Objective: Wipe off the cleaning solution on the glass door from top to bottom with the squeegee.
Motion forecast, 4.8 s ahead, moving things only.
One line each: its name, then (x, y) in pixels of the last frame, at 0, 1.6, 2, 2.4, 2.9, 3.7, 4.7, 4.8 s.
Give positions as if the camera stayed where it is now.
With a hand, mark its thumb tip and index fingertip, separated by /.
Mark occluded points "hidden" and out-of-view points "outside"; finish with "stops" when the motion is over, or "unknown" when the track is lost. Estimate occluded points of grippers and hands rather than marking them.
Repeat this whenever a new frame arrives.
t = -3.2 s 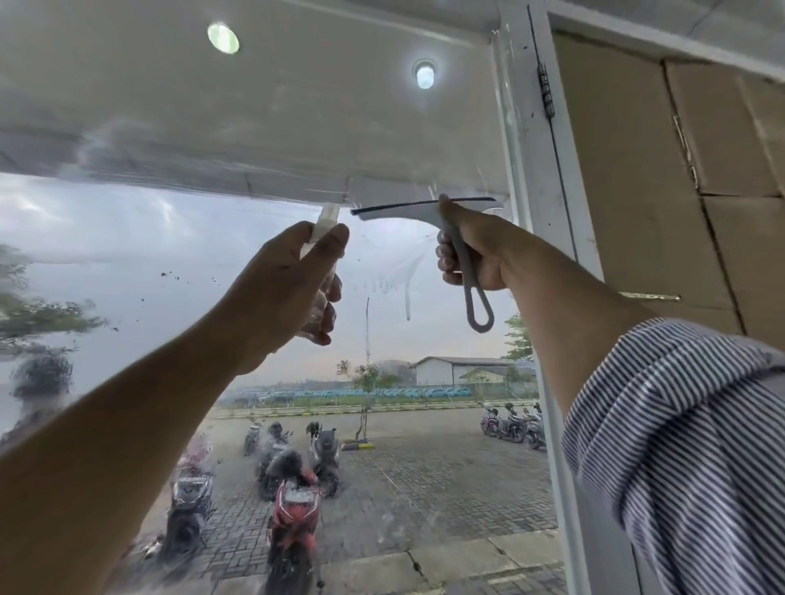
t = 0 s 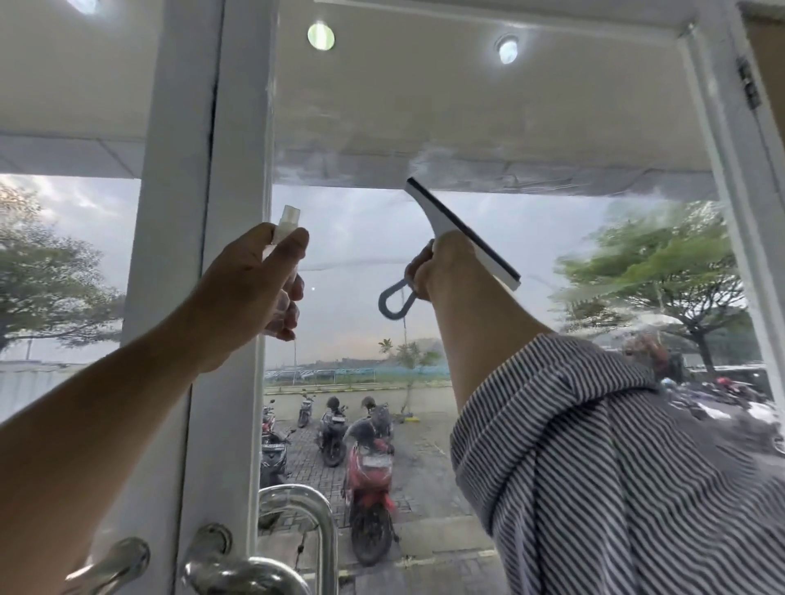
gray squeegee with black rubber blade: (451, 237) hidden (432, 202) (437, 179) (398, 175) (390, 195) (619, 217) (584, 211)
small clear spray bottle: (280, 270) (366, 260) (325, 267) (314, 271) (295, 278) (336, 289) (508, 278) (491, 276)
left hand: (304, 231)/(305, 254) (374, 184)/(378, 238) (338, 188)/(339, 249) (327, 189)/(328, 253) (310, 201)/(308, 269) (343, 217)/(349, 279) (517, 208)/(516, 266) (497, 208)/(500, 267)

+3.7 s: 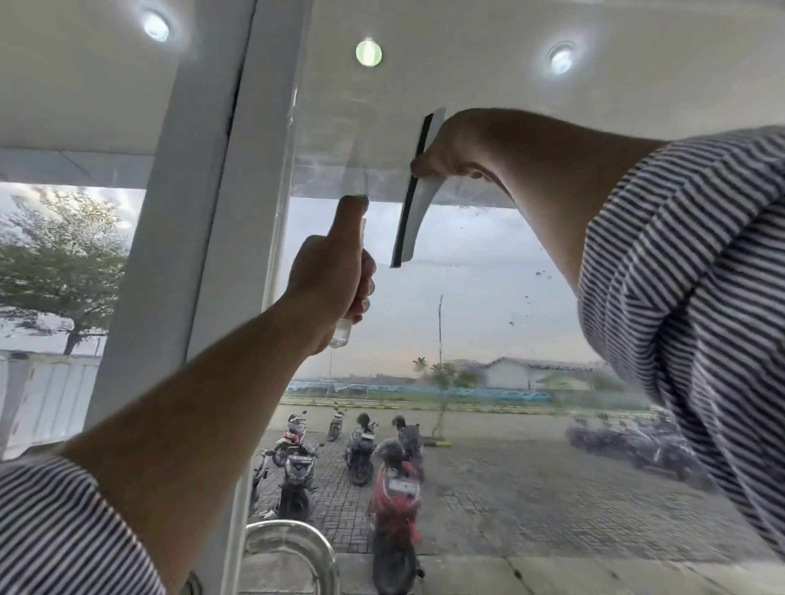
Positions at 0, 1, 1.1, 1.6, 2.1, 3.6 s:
gray squeegee with black rubber blade: (426, 184) (728, 213) (678, 204) (487, 195) (640, 217) outside
small clear spray bottle: (352, 288) (575, 283) (552, 279) (445, 291) (572, 293) (735, 305)
left hand: (365, 201)/(369, 276) (591, 192)/(588, 268) (564, 192)/(565, 269) (456, 212)/(465, 288) (589, 218)/(594, 290) (753, 223)/(757, 303)
right hand: (425, 152)/(449, 161) (708, 196)/(770, 223) (654, 174)/(719, 200) (480, 171)/(503, 173) (632, 200)/(687, 215) outside

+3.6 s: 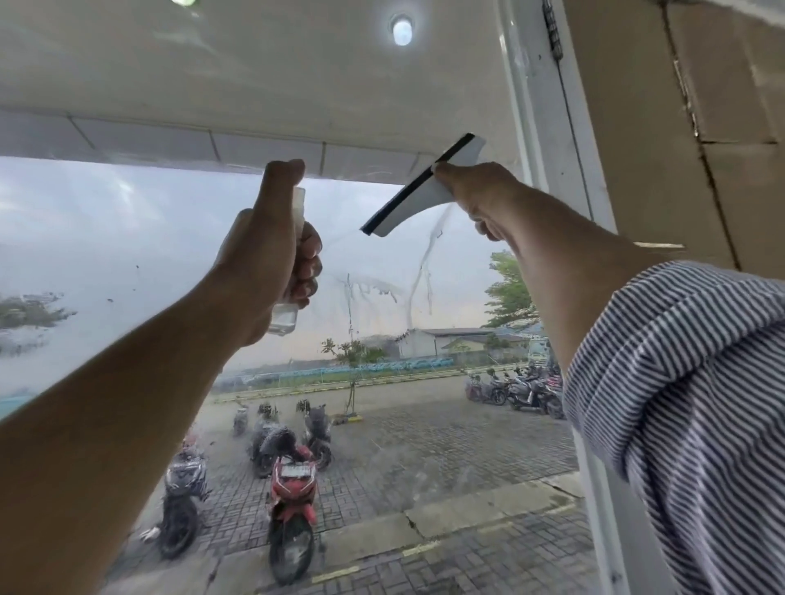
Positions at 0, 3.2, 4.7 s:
gray squeegee with black rubber blade: (435, 188) outside outside
small clear spray bottle: (292, 261) outside outside
left hand: (303, 169)/(306, 258) outside outside
right hand: (438, 166)/(459, 200) outside outside

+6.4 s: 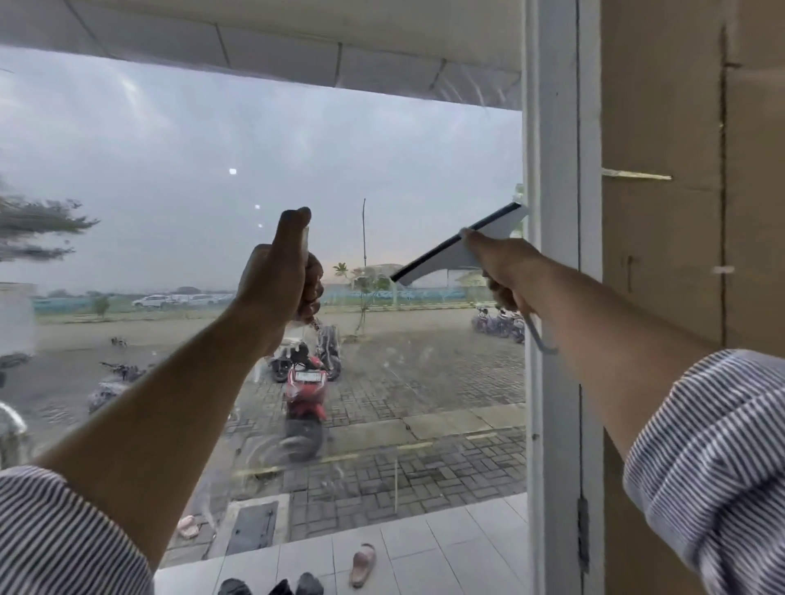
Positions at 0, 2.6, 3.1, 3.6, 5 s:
gray squeegee with black rubber blade: (467, 253) hidden hidden (24, 258) outside
small clear spray bottle: (300, 282) (148, 317) outside outside outside
left hand: (309, 212)/(308, 276) (182, 231)/(153, 302) outside outside outside

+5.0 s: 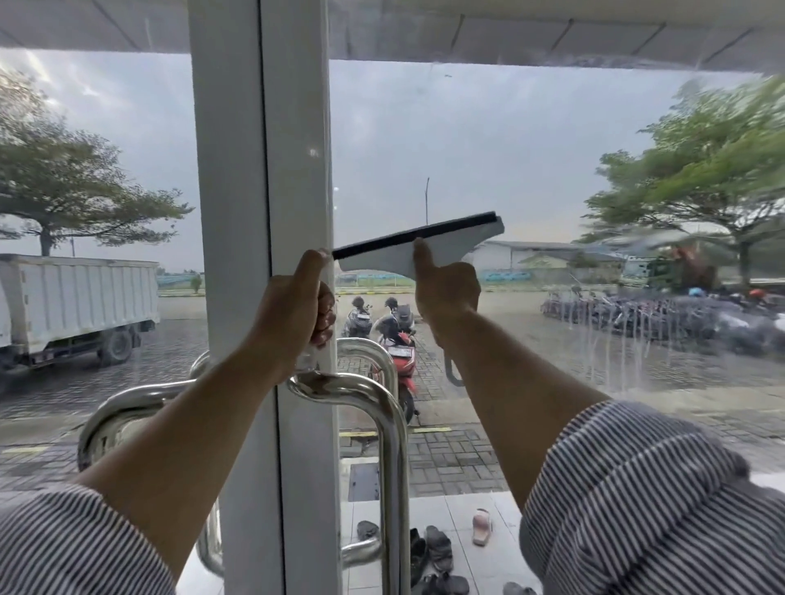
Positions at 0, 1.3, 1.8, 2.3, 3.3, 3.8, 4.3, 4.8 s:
gray squeegee with black rubber blade: (421, 253) (547, 268) (559, 243) (503, 241) outside outside outside outside
small clear spray bottle: (312, 329) (472, 313) (540, 299) (488, 301) (738, 279) (746, 292) (755, 290) (735, 297)
left hand: (328, 256)/(321, 309) (476, 241)/(488, 299) (533, 221)/(555, 286) (493, 229)/(499, 289) (756, 209)/(745, 265) (775, 229)/(744, 278) (778, 229)/(757, 279) (751, 234)/(745, 280)
right hand: (423, 236)/(434, 275) (547, 270)/(583, 259) (541, 244)/(564, 232) (497, 236)/(527, 230) outside outside outside outside

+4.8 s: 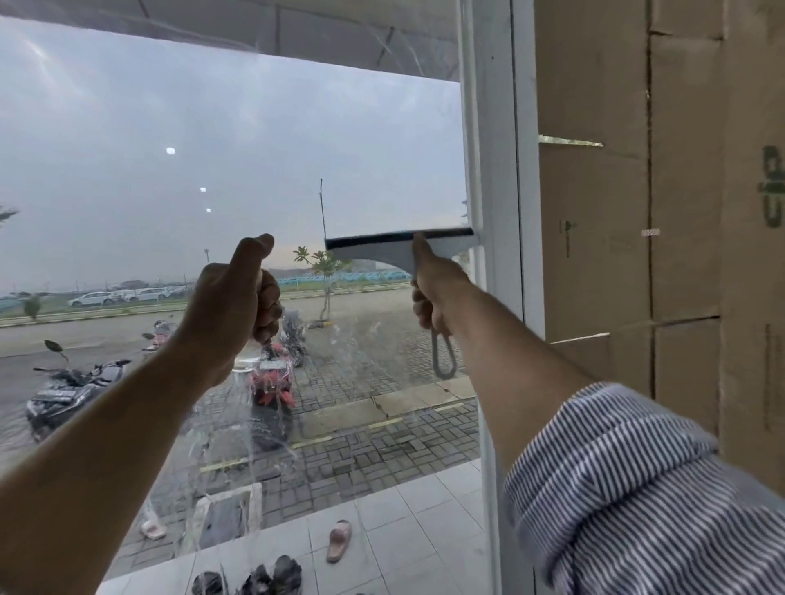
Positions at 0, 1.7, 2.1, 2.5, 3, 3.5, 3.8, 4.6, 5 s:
gray squeegee with black rubber blade: (408, 253) (268, 288) (308, 285) (158, 305) outside outside outside outside outside
small clear spray bottle: (253, 317) outside outside outside outside outside outside outside outside
left hand: (268, 241)/(260, 295) outside outside outside outside outside outside outside outside
right hand: (416, 236)/(410, 286) (274, 300)/(254, 304) (311, 293)/(282, 309) (173, 317)/(128, 332) outside outside outside outside outside

